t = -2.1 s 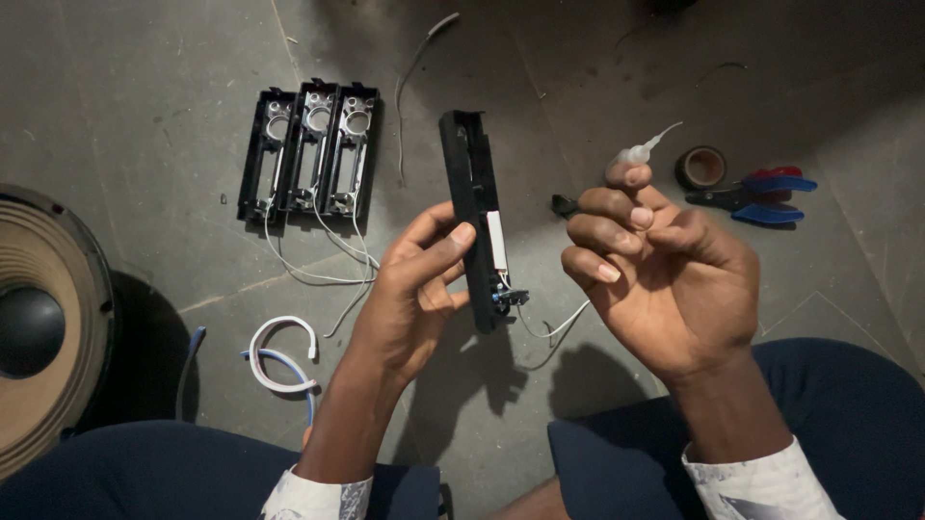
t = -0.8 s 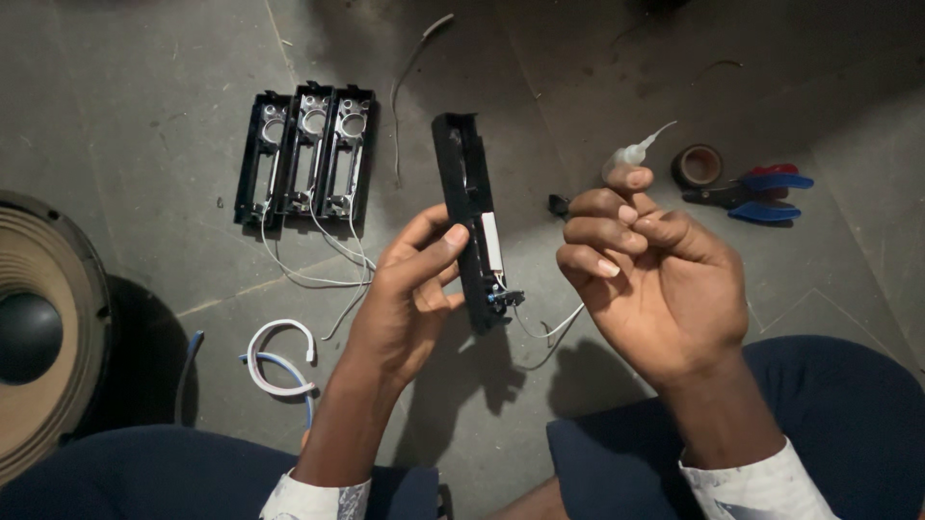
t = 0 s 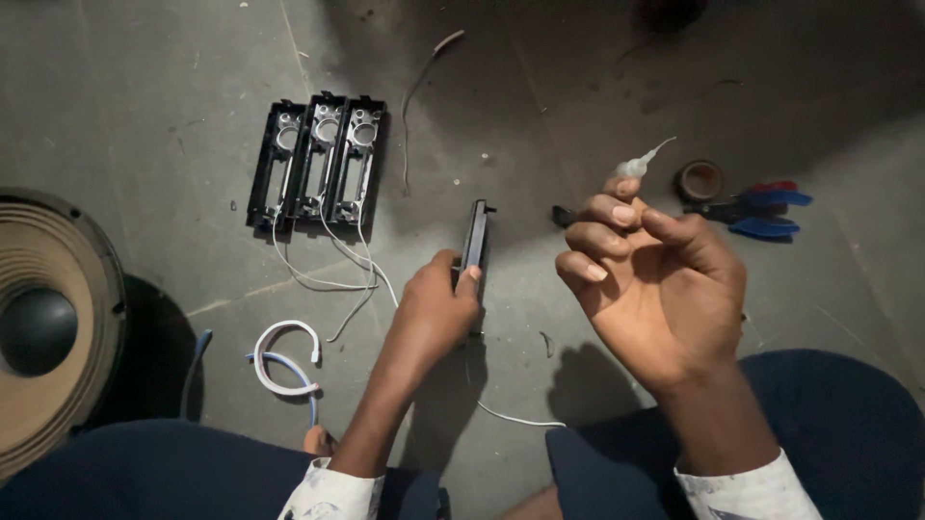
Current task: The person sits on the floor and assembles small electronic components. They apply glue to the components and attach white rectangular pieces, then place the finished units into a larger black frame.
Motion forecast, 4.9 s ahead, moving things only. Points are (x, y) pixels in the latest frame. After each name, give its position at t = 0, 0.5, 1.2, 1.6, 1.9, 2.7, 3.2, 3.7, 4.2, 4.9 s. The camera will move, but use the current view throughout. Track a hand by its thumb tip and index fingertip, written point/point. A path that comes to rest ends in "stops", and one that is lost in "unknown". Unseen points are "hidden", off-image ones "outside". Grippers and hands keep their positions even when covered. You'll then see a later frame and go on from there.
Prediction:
black plastic casing: (474, 260) (467, 268) (470, 267) (496, 249) (509, 250) (479, 232) (462, 212) (410, 213) (395, 180) (402, 160)
white rectangular piece with wire: (448, 40) (448, 40) (448, 40) (448, 40) (448, 40) (448, 40) (448, 40) (434, 41) (498, 123) (538, 243)
left hand: (472, 270)/(459, 264) (451, 270)/(443, 266) (464, 266)/(449, 273) (486, 260)/(488, 262) (499, 268)/(495, 270) (469, 247)/(450, 244) (436, 235)/(429, 235) (377, 218)/(391, 235) (413, 233)/(345, 199) (417, 218)/(367, 210)
right hand: (660, 220)/(636, 190) (626, 236)/(644, 216) (523, 267)/(523, 251) (507, 276)/(510, 267) (513, 272)/(521, 271) (503, 267)/(496, 267) (474, 250)/(470, 248) (391, 54)/(394, 34) (499, 164)/(494, 141) (537, 271)/(534, 253)

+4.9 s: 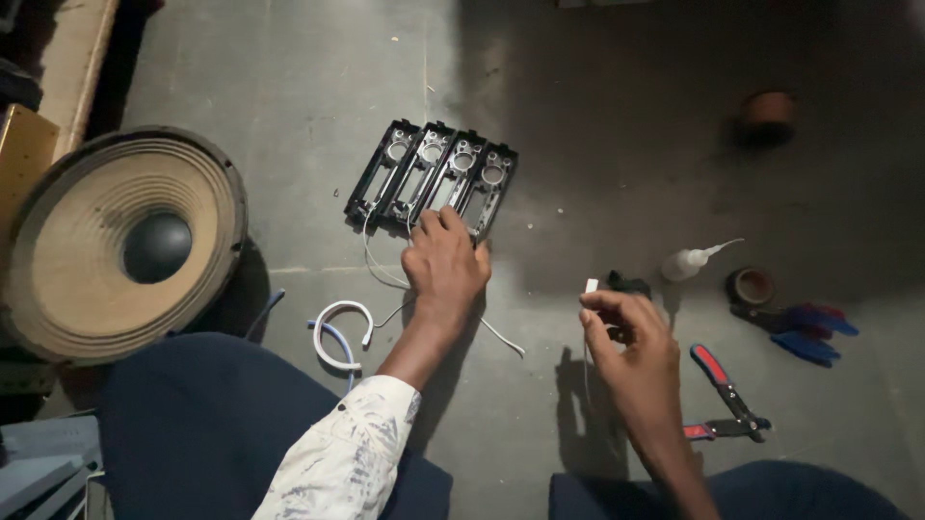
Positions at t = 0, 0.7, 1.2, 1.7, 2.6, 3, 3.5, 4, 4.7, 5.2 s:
black plastic casing: hidden hidden hidden hidden outside (605, 441) (591, 433) outside (571, 368) (557, 306)
white rectangular piece with wire: (591, 292) (586, 279) (556, 306) (553, 325) stops
printed plastic packet: hidden hidden outside outside outside outside outside outside (759, 365) hidden
left hand: (486, 244)/(448, 225) (586, 286)/(582, 289) (562, 307)/(552, 295) (559, 318)/(537, 303) outside (662, 390)/(662, 411) (650, 396)/(647, 406) outside (623, 312)/(620, 326) (598, 268)/(598, 283)
right hand: (586, 314)/(587, 299) (592, 296)/(591, 282) (631, 307)/(640, 291) outside outside outside outside outside (783, 439)/(835, 408) outside

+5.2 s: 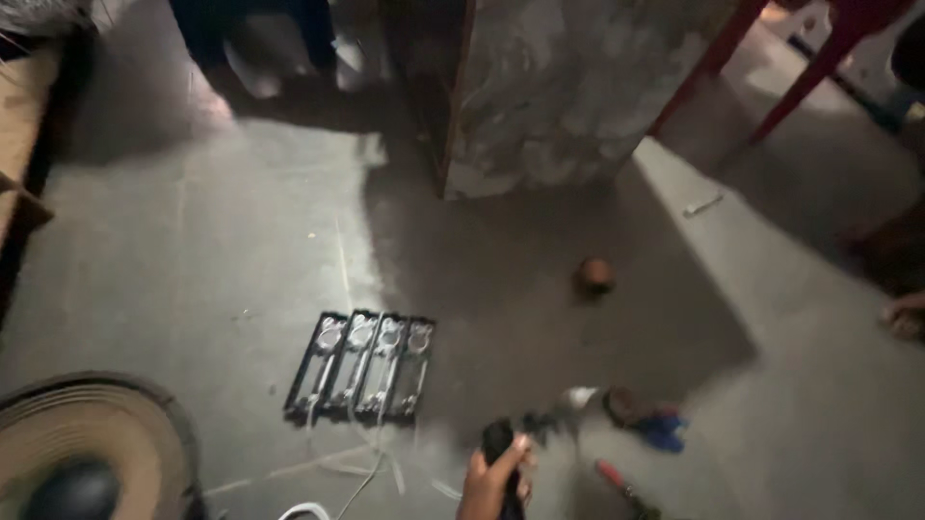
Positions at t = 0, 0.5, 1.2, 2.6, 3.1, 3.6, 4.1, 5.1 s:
black plastic casing: (503, 469) (511, 455) (475, 495) (458, 414) (469, 418) stops
glue bottle with long nozzle: (580, 399) (580, 399) (580, 399) (563, 417) (554, 414) (550, 417) (548, 418) (542, 428)
left hand: (526, 432)/(527, 440) (536, 428)/(539, 439) (469, 440)/(481, 439) (448, 420)/(452, 406) (462, 421)/(464, 408) stops
right hand: (670, 279)/(672, 251) (594, 247)/(591, 233) (621, 502)/(623, 488) (569, 433)/(566, 415) (563, 429)/(563, 415) (561, 429)/(557, 413) (561, 431)/(558, 417) (557, 437)/(551, 420)

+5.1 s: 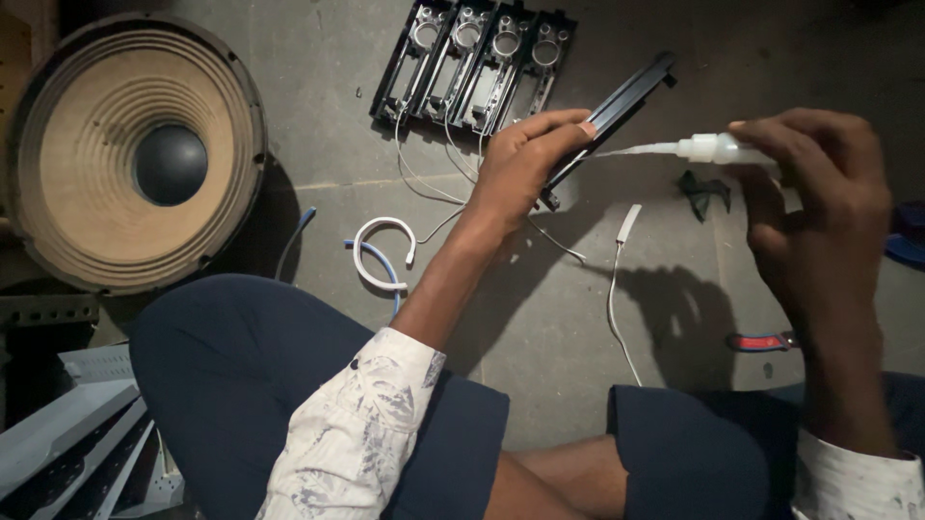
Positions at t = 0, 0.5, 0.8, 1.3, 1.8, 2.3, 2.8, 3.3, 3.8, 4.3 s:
black plastic casing: (604, 126) (604, 127) (601, 127) (566, 117) (576, 145) (577, 133) (578, 146) (579, 169) (546, 164) (537, 209)
glue bottle with long nozzle: (721, 149) (696, 162) (723, 150) (760, 117) (720, 132) (712, 130) stops
left hand: (587, 130)/(592, 121) (589, 132)/(596, 121) (581, 129)/(589, 120) (544, 116)/(552, 127) (561, 143)/(566, 142) (578, 117)/(575, 119) (587, 119)/(577, 136) (572, 160)/(611, 132) (525, 170)/(529, 162) (511, 252)/(520, 228)
right hand: (743, 168)/(744, 135) (720, 181)/(716, 144) (742, 168)/(741, 135) (741, 143)/(766, 128) (701, 152)/(728, 134) (707, 141)/(754, 78) (751, 167)/(819, 104) (773, 197)/(839, 137) outside outside

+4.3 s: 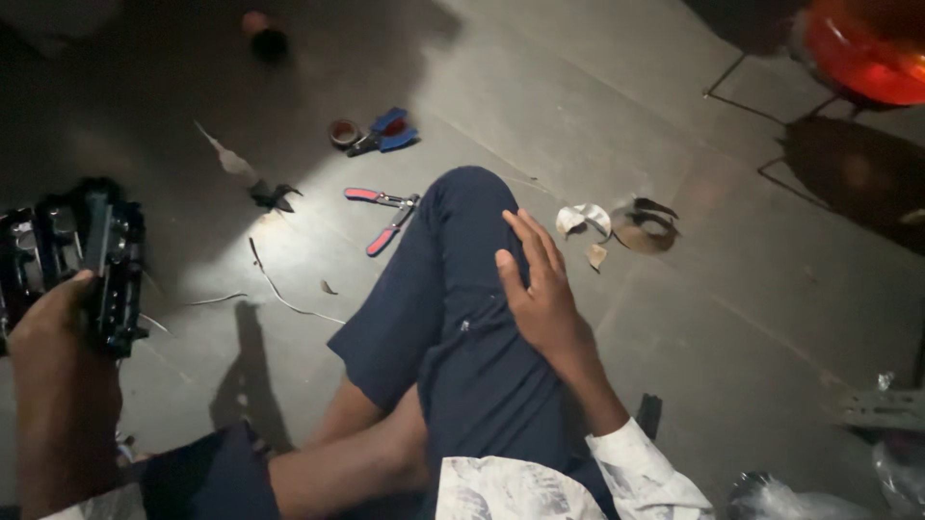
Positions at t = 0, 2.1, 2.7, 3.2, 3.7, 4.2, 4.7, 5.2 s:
black plastic casing: (110, 274) (75, 263) (112, 240) (98, 236) (124, 208) (117, 213) (143, 218) (171, 217)
white rectangular piece with wire: (254, 251) (254, 251) (254, 251) (254, 251) (254, 251) (258, 235) (200, 202) (191, 214)
left hand: (117, 311)/(122, 295) (52, 272)/(73, 268) (102, 249)/(119, 251) (82, 242)/(97, 241) (106, 210)/(120, 204) (107, 225)/(125, 211) (138, 229)/(152, 215) (165, 227)/(175, 215)
right hand: (506, 257)/(512, 219) outside outside (235, 1)/outside (261, 179)/(271, 139) (265, 248)/(283, 232) (218, 207)/(217, 202) (207, 218)/(206, 207)

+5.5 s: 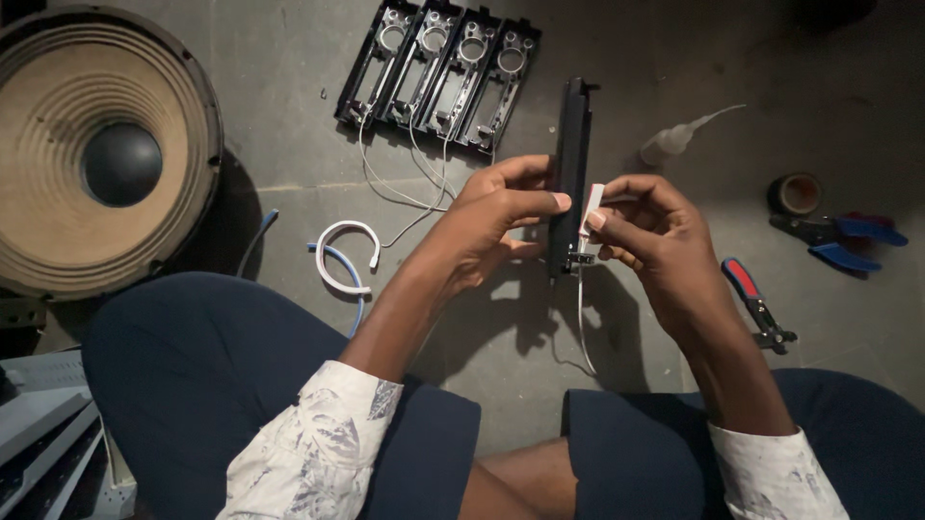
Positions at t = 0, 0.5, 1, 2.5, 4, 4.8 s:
white rectangular piece with wire: (591, 209) (581, 212) (577, 212) (573, 217) (585, 211) (588, 218)
right hand: (594, 221)/(602, 197) (583, 224)/(590, 196) (579, 225)/(586, 199) (572, 225)/(574, 193) (580, 225)/(579, 216) (585, 226)/(581, 221)

